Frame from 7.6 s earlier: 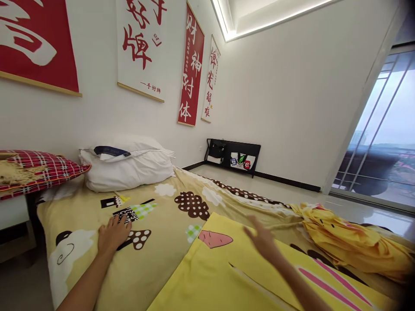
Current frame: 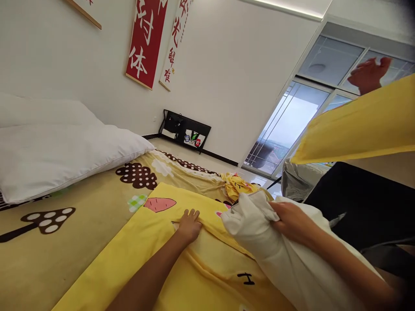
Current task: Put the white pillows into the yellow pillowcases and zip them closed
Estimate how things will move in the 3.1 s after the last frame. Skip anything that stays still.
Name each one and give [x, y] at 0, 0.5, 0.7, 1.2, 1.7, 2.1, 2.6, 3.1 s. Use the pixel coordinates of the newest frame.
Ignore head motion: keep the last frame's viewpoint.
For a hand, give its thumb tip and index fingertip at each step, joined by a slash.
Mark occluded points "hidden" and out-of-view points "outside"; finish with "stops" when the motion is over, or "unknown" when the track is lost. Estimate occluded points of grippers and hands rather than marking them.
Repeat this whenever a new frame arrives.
white pillow: [302, 259] [279, 259] [271, 257] [277, 253] [280, 261] [282, 259] [280, 260] [285, 261]
yellow rabbit-print pillowcase: [182, 263] [162, 260] [161, 260] [173, 259] [173, 267] [175, 275] [171, 275] [180, 269]
left hand: [198, 228]/[200, 231] [187, 209]/[193, 209] [192, 205]/[198, 205] [200, 207]/[205, 208] [197, 215]/[200, 215] [195, 214]/[197, 217] [202, 209]/[204, 211] [204, 215]/[209, 215]
right hand: [276, 220]/[268, 219] [210, 238]/[198, 235] [205, 239]/[194, 236] [195, 223]/[195, 217] [218, 243]/[210, 225] [223, 238]/[215, 216] [202, 242]/[200, 242] [208, 216]/[204, 210]

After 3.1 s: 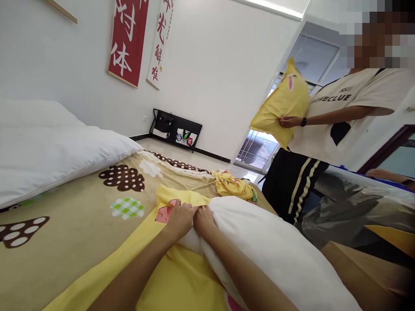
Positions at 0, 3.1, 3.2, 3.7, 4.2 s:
white pillow: [266, 251] [265, 257] [275, 264] [290, 273] [300, 291]
yellow rabbit-print pillowcase: [165, 268] [167, 273] [178, 287] [184, 292] outside
left hand: [190, 213]/[196, 213] [204, 247]/[193, 255] [210, 249]/[194, 259] outside/[258, 300] [250, 308]/[238, 308]
right hand: [195, 213]/[191, 208] [255, 301]/[243, 276] [250, 274]/[231, 255] [230, 243]/[222, 246] outside

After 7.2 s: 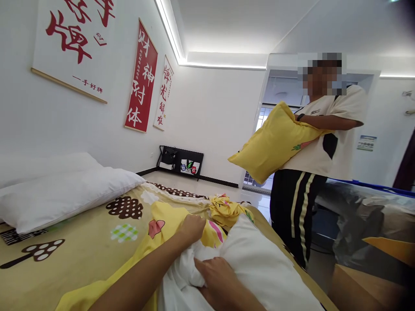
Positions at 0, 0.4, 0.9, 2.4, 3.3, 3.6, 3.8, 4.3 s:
white pillow: [246, 272] [243, 281] [246, 277] [250, 288] [247, 285] [246, 284] [246, 295] [251, 296]
yellow rabbit-print pillowcase: [152, 255] [160, 257] [150, 268] [141, 276] [155, 276] [138, 282] [138, 293] [144, 295]
left hand: [200, 230]/[202, 227] [210, 230]/[213, 231] [193, 263]/[195, 262] outside outside outside outside outside
right hand: [202, 287]/[197, 275] [218, 248]/[220, 244] outside/[197, 296] [185, 309]/[178, 270] unknown

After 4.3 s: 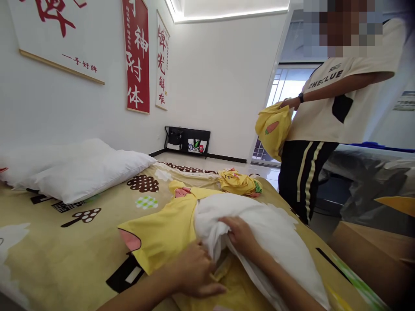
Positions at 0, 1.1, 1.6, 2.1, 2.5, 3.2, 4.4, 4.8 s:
white pillow: [259, 242] [256, 244] [257, 237] [241, 232] [244, 236] [247, 230] [240, 226] [234, 230]
yellow rabbit-print pillowcase: [172, 242] [173, 250] [186, 238] [171, 242] [176, 243] [186, 240] [172, 236] [167, 233]
left hand: [221, 290]/[207, 274] [133, 222]/[135, 225] [157, 207]/[154, 202] [103, 228]/[97, 224] [151, 221]/[151, 216] [162, 232]/[163, 219] [135, 219]/[141, 216] unknown
right hand: [233, 232]/[217, 222] [238, 278]/[215, 267] [219, 236]/[213, 232] [243, 261]/[238, 259] [205, 226]/[204, 226] [169, 211]/[158, 216] [168, 202]/[164, 206] [171, 243]/[172, 239]

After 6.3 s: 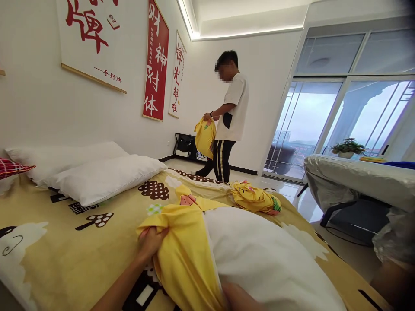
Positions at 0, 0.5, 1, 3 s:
white pillow: [263, 259] [273, 254] stops
yellow rabbit-print pillowcase: [185, 251] [195, 246] [205, 254] [169, 239]
left hand: [170, 225]/[165, 219] [160, 214]/[160, 217] [150, 208]/[153, 205] [223, 219]/[220, 221]
right hand: outside/[209, 293] [254, 281]/[261, 297] [263, 279]/[272, 300] [256, 274]/[249, 269]

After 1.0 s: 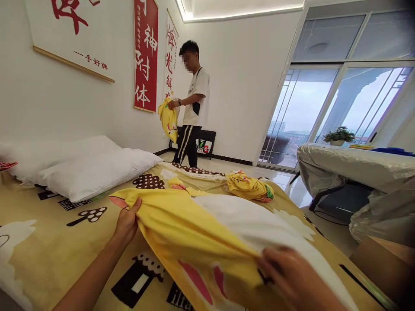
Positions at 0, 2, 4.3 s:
yellow rabbit-print pillowcase: [198, 242] [161, 230] [200, 215]
left hand: [142, 202]/[145, 198] [216, 208]/[213, 210] [254, 213]/[253, 214]
right hand: [252, 262]/[261, 280] [246, 258]/[239, 254] unknown

